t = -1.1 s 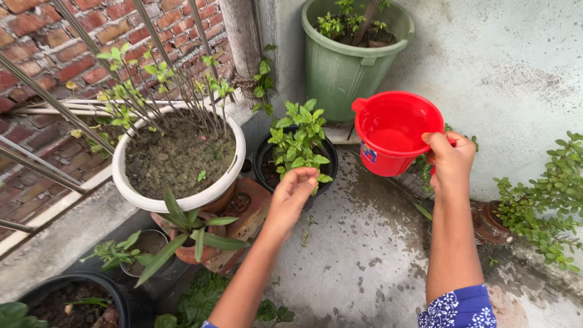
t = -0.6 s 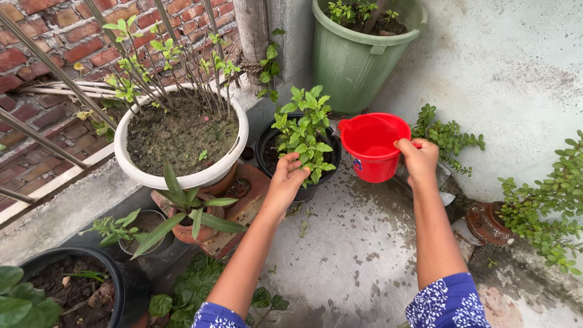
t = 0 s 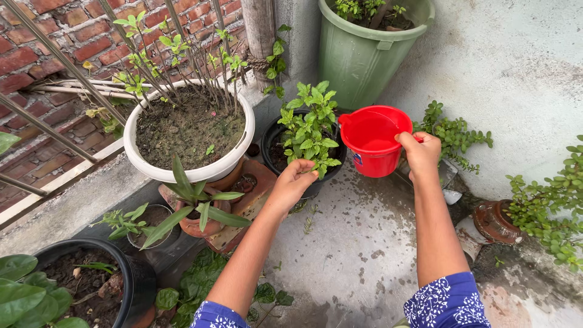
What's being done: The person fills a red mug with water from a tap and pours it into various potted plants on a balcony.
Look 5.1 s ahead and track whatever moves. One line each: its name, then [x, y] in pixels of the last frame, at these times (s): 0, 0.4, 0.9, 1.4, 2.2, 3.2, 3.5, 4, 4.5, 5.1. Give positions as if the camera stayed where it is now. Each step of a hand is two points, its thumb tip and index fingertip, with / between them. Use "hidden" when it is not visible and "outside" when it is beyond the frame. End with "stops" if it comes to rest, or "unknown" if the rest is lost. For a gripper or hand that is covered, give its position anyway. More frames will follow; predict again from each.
red plastic mug: [375, 139] [376, 137] [374, 138] [375, 140] [381, 138] [374, 165] stops
left hand: [315, 173]/[313, 166] [304, 168]/[301, 159] [312, 171]/[309, 160] [367, 196]/[355, 160] [362, 199]/[364, 181] [314, 182]/[316, 181] [313, 180]/[311, 175] [307, 177]/[308, 173] [301, 175]/[303, 168] [293, 168]/[293, 161]
right hand: [401, 135]/[406, 146] [404, 134]/[410, 144] [402, 133]/[407, 142] [404, 134]/[410, 145] [411, 132]/[416, 142] [397, 162]/[401, 168] [394, 164]/[398, 170] [393, 162]/[397, 169] stops

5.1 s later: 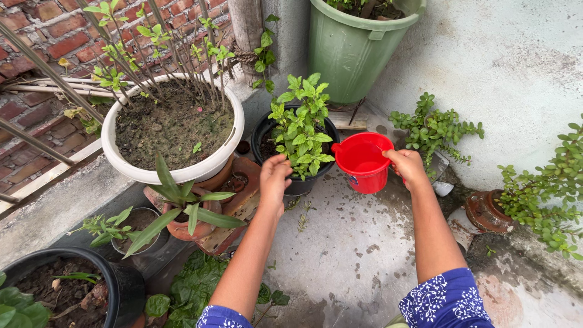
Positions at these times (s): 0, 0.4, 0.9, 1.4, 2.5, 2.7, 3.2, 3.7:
left hand: [285, 164]/[285, 158] [293, 181]/[290, 163] [306, 199]/[297, 174] [297, 211]/[299, 185] [290, 204]/[298, 193] [290, 204]/[298, 193] [291, 205]/[298, 192] [294, 201]/[298, 194]

